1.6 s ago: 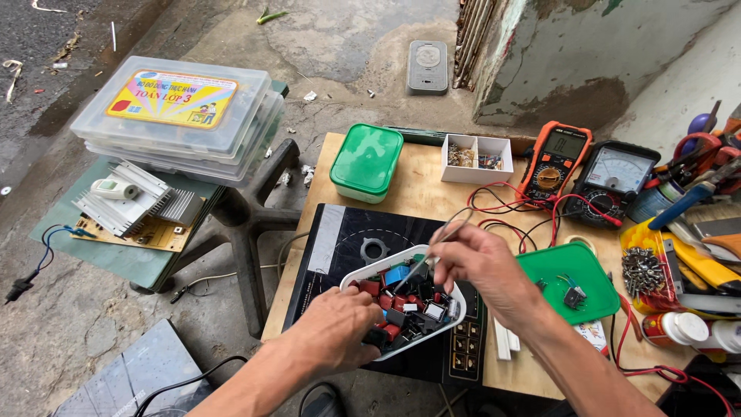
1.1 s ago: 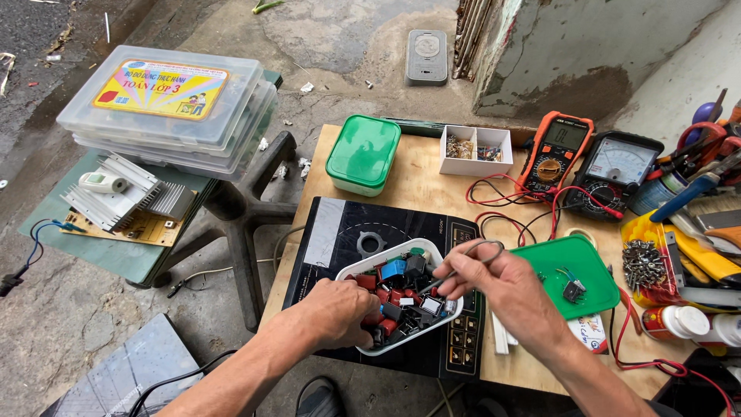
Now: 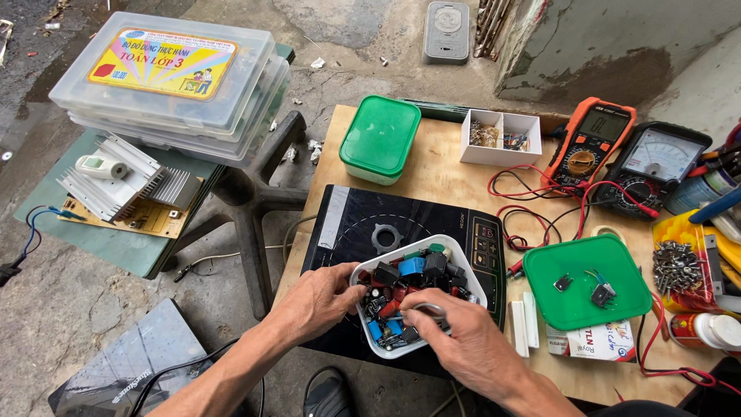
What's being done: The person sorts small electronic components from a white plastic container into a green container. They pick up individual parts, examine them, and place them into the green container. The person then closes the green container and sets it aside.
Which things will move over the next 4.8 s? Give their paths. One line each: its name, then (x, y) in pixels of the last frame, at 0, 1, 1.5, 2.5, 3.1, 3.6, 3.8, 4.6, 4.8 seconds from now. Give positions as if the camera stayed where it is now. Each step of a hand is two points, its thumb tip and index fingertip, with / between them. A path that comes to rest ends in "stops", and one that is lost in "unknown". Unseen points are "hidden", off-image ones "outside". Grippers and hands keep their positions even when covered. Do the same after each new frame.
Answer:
metal tweezers with looped end: (417, 310) (482, 272) (737, 233) (469, 309) (469, 302) (469, 304) (488, 296) (561, 289) (606, 283)
black power transistor: hidden hidden (532, 293) (563, 303) stops
black power transistor: hidden hidden hidden hidden hidden hidden hidden (412, 297) (448, 296)
left hand: (360, 288)/(370, 287) (393, 311)/(384, 312) (541, 308)/(546, 304) (405, 334)/(387, 321) (392, 282)/(369, 283) (410, 332)/(404, 320) (418, 318)/(396, 324) (410, 297)/(408, 303) (448, 291)/(438, 308)
right hand: (406, 317)/(399, 313) (482, 266)/(471, 265) outside/(740, 215) (460, 314)/(450, 311) (460, 300)/(450, 306) (456, 307)/(448, 309) (479, 295)/(470, 290) (565, 278)/(547, 274) (610, 272)/(589, 267)

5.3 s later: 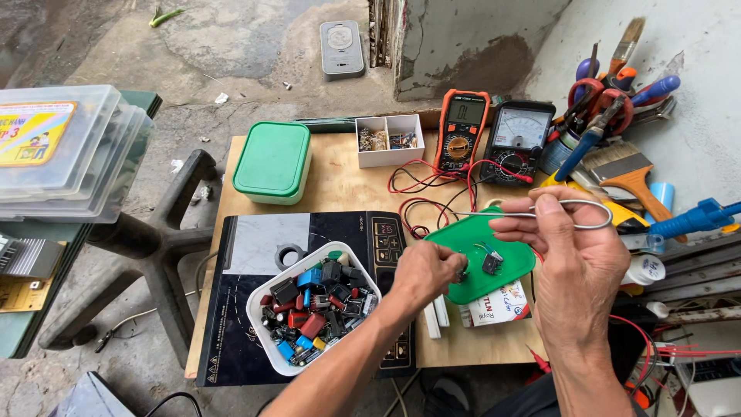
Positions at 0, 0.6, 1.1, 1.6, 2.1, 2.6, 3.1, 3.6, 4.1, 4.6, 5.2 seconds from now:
metal tweezers with looped end: (542, 214) (312, 327) (306, 334) (312, 310) (318, 302) (306, 322) (288, 316) (273, 315) (274, 312) (298, 301) (299, 281)
left hand: (464, 255)/(463, 273) (269, 342)/(259, 275) (252, 320)/(265, 280) (264, 331)/(265, 279) (254, 321)/(262, 275) (248, 308)/(258, 272) (247, 309)/(259, 278) (247, 309)/(259, 277) (236, 314)/(249, 280) (258, 311)/(263, 293) (281, 339)/(276, 325)
right hand: (547, 197)/(535, 199) (297, 340)/(290, 332) (294, 341)/(290, 344) (297, 315)/(292, 315) (309, 306)/(304, 301) (298, 324)/(298, 333) (280, 321)/(271, 326) (258, 321)/(252, 320) (267, 316)/(261, 317) (287, 302)/(283, 311) (292, 282)/(286, 284)

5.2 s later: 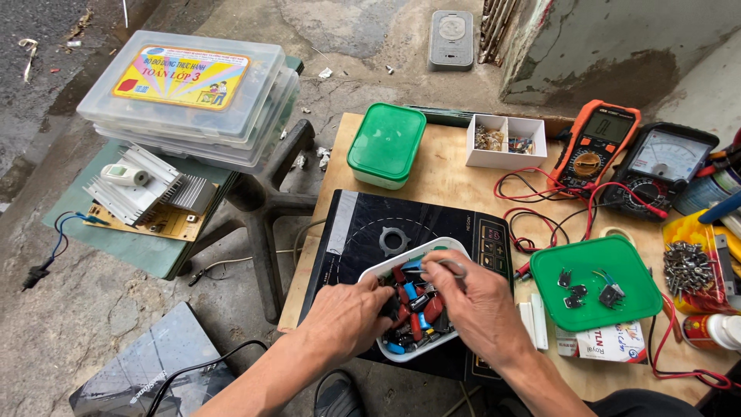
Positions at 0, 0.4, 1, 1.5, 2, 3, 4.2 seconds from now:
metal tweezers with looped end: (435, 269) (458, 266) (434, 279) (472, 291) (456, 296) (471, 298) (457, 313)
left hand: (387, 319)/(382, 304) (383, 367)/(394, 318) (390, 364)/(397, 333) (416, 360)/(412, 309) (399, 338)/(384, 322) (389, 313)/(390, 294) (403, 332)/(404, 318)
right hand: (430, 269)/(420, 269) (456, 257)/(444, 261) (430, 275)/(420, 278) (471, 283)/(458, 284) (452, 291)/(444, 298) (465, 291)/(456, 297) (447, 312)/(434, 320)

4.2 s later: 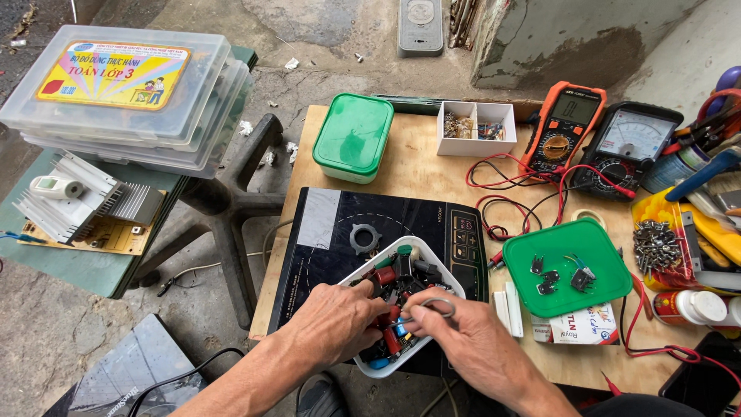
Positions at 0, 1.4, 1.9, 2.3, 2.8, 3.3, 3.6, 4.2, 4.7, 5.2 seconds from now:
metal tweezers with looped end: (426, 310) (457, 295) (443, 296) (449, 301) (477, 292) (477, 287) (475, 287) (475, 290) (469, 290) (477, 296)
left hand: (377, 331)/(377, 317) (390, 352)/(360, 341) (382, 345)/(378, 326) (386, 338)/(368, 321) (403, 328)/(403, 308) (380, 325)/(364, 309) (397, 310)/(414, 282) (380, 343)/(361, 329) (386, 342)/(389, 314) (398, 296)/(389, 287)
right hand: (416, 310)/(403, 319) (449, 286)/(437, 297) (430, 294)/(419, 297) (445, 297)/(437, 296) (468, 285)/(456, 297) (473, 281)/(462, 284) (468, 280)/(456, 283) (470, 283)/(461, 292) (464, 282)/(452, 288) (471, 286)/(458, 299)

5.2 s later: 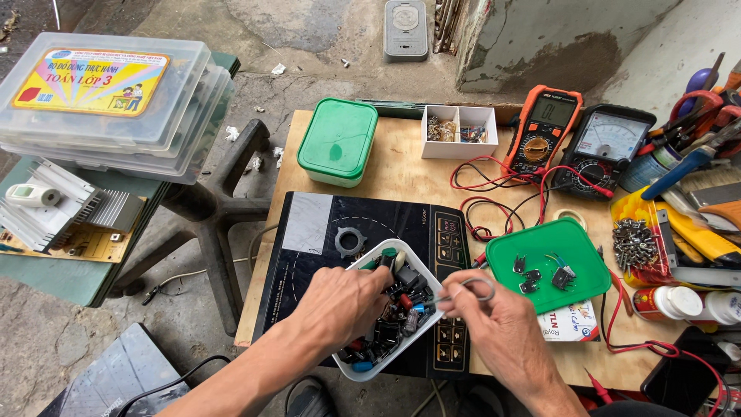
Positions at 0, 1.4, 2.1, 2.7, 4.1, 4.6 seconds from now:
metal tweezers with looped end: (459, 295) (437, 292) (445, 273) (423, 296) stops
left hand: (384, 298)/(375, 289) (347, 324)/(345, 316) (353, 322)/(348, 295) (349, 321)/(372, 258) (348, 334)/(369, 275) (350, 322)/(367, 277)
right hand: (453, 286)/(441, 299) (423, 293)/(412, 295) (431, 269)/(421, 266) (412, 300)/(398, 297) (410, 299)/(397, 284) (410, 298)/(401, 293)

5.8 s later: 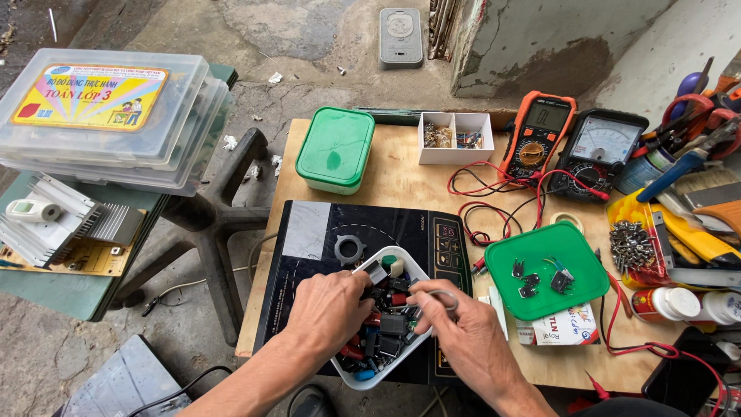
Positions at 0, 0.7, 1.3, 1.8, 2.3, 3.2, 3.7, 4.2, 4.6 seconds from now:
metal tweezers with looped end: (427, 302) (469, 337) (468, 329) (467, 325) (465, 323) (466, 333) stops
black transistor with metal back: hidden hidden (421, 319) (419, 307) (420, 307) (421, 312) (415, 310) (420, 304) (418, 303)
left hand: (368, 298)/(358, 290) (399, 327)/(397, 317) (422, 334)/(413, 315) (415, 314)/(424, 294) (414, 312)/(423, 295) (415, 300)/(404, 315) (410, 294)/(392, 319) (408, 293)/(402, 314) (408, 295)/(406, 312)
right hand: (421, 298)/(408, 295) (443, 292)/(426, 299) (429, 317)/(428, 314) (431, 316)/(428, 309) (432, 317)/(427, 308) (439, 318)/(425, 313) stops

